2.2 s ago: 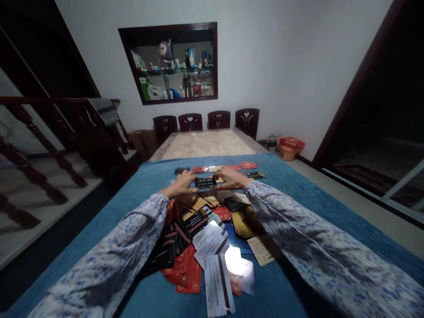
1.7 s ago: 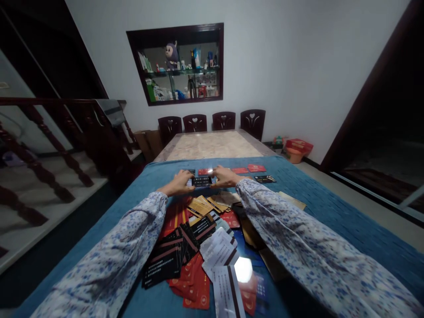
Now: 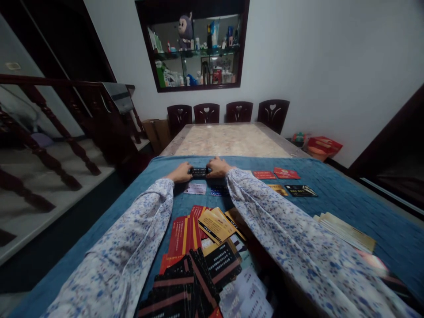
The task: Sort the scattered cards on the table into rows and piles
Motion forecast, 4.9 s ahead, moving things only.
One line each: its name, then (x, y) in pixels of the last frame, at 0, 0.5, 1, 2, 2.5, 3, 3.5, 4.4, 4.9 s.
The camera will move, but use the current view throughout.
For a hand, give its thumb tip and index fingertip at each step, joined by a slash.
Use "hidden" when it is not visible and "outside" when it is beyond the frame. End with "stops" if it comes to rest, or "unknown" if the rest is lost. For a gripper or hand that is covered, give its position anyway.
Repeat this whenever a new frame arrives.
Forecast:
red card with white text: (197, 216) (197, 216) (197, 216) (197, 216) (197, 216) (197, 216) (197, 216) (197, 216) (182, 223)
left hand: (190, 176)/(194, 172) (191, 177)/(194, 173) (190, 178)/(193, 176) (189, 178)/(193, 173) (187, 181)/(187, 176) (182, 188)/(183, 182) (180, 201)/(179, 195) (177, 229)/(177, 208) (188, 234)/(176, 236)
right hand: (207, 177)/(207, 172) (207, 177)/(207, 173) (208, 178)/(206, 174) (209, 178)/(208, 173) (207, 177)/(206, 169) (208, 177)/(207, 174) (201, 193)/(197, 190) (192, 219)/(180, 220) (191, 221)/(183, 219)

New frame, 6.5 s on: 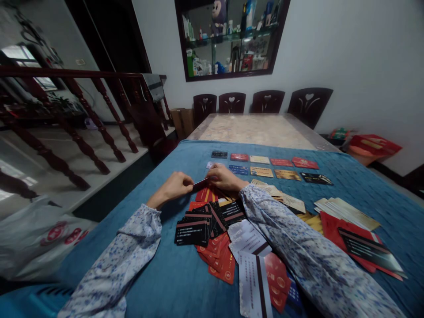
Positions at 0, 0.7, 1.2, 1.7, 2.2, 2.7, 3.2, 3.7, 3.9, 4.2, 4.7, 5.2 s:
red card with white text: (201, 185) (196, 181) (196, 181) (196, 180) (197, 179) (201, 177) (211, 169) (226, 160) (231, 157) (235, 154) (239, 153) (240, 154)
left hand: (191, 188)/(194, 191) (188, 181)/(195, 179) (189, 183)/(192, 178) (190, 188)/(192, 180) (191, 188)/(192, 179) (194, 185)/(195, 177) (204, 177)/(205, 168) (218, 168)/(218, 162) (223, 164)/(222, 159) (227, 160)/(227, 157) (231, 158)/(233, 156) (230, 158)/(232, 157)
right hand: (208, 181)/(204, 182) (209, 178)/(201, 173) (207, 182)/(201, 174) (206, 184)/(203, 174) (206, 185)/(203, 174) (209, 182)/(209, 175) (221, 176)/(221, 171) (234, 167)/(235, 163) (240, 163)/(239, 160) (244, 160)/(243, 156) (246, 159)/(246, 155) (246, 160)/(246, 157)

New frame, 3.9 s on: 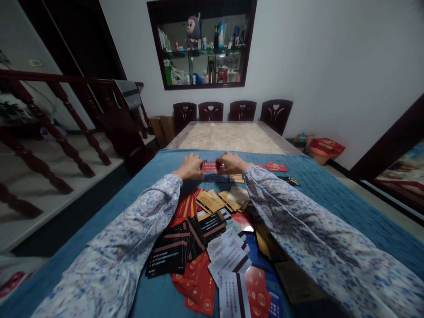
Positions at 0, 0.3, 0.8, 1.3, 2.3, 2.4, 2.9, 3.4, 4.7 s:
red card with white text: (209, 167) (214, 164) (218, 162) stops
left hand: (203, 174)/(202, 169) (207, 170)/(207, 166) (211, 168)/(213, 165) (211, 168)/(212, 166) (210, 170)/(212, 168) (210, 170)/(212, 168) (214, 169)/(213, 168) unknown
right hand: (219, 172)/(219, 169) (223, 169)/(222, 165) (225, 167)/(226, 163) (225, 168)/(226, 165) (226, 170)/(224, 166) (226, 170)/(224, 165) (225, 169)/(224, 167) (227, 169)/(224, 166) (225, 170)/(224, 172)

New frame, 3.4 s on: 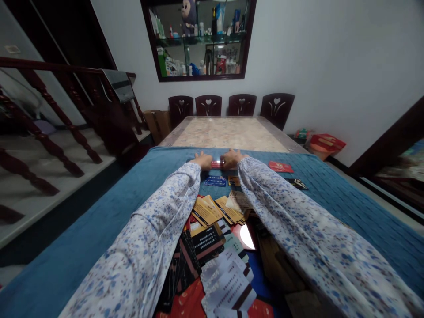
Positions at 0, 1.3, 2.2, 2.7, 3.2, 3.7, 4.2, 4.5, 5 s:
gold card with black stripe: (205, 211) (205, 211) (205, 211) (206, 206) (206, 205) (207, 204) (207, 204) (208, 202) (205, 195)
right hand: (225, 170)/(222, 166) (223, 173)/(222, 174) (213, 198)/(210, 197) (208, 208)/(210, 203) (209, 213)/(212, 205) (211, 213)/(214, 206) (215, 202)/(210, 201) (217, 198)/(209, 196) (215, 195)/(207, 186)

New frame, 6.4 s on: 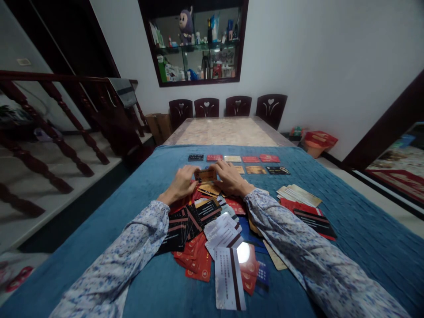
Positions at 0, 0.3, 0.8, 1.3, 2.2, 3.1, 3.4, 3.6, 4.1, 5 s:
gold card with black stripe: (207, 176) (207, 176) (207, 175) (210, 173) (231, 167) (234, 168) stops
left hand: (195, 181)/(200, 172) (196, 181)/(198, 169) (195, 182)/(199, 172) (199, 180)/(202, 172) (222, 174)/(223, 169) (225, 174)/(225, 171) (225, 174)/(225, 173) (224, 174)/(225, 173) (225, 173)/(226, 173) (229, 181)/(230, 179)
right hand: (215, 180)/(209, 169) (214, 179)/(209, 169) (214, 180)/(208, 170) (219, 177)/(216, 171) (240, 172)/(239, 169) (241, 174)/(239, 169) (241, 174)/(240, 170) (241, 173)/(240, 171) (241, 174)/(240, 170) (243, 177)/(239, 172)

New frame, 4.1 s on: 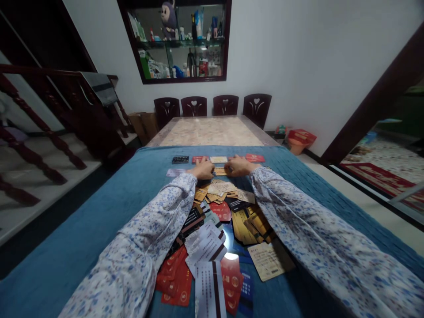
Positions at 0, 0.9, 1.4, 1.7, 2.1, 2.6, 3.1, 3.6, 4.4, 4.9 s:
pale gold card: (219, 189) (219, 189) (219, 189) (224, 190) (225, 190) (226, 189) (225, 185) (224, 181) stops
left hand: (212, 177)/(213, 175) (215, 185)/(216, 182) (218, 192)/(216, 195) (219, 194)/(215, 198) (219, 195)/(212, 200) (214, 188)/(217, 192) (210, 189)/(215, 188) (212, 182)/(216, 185) (215, 179)/(221, 180) (213, 176)/(216, 176)
right hand: (228, 176)/(226, 172) (229, 180)/(225, 174) (233, 193)/(229, 187) (232, 194)/(230, 191) (230, 195)/(228, 191) (233, 187)/(231, 188) (233, 185)/(231, 184) (232, 177)/(229, 178) (224, 179)/(225, 179) (231, 180)/(230, 181)

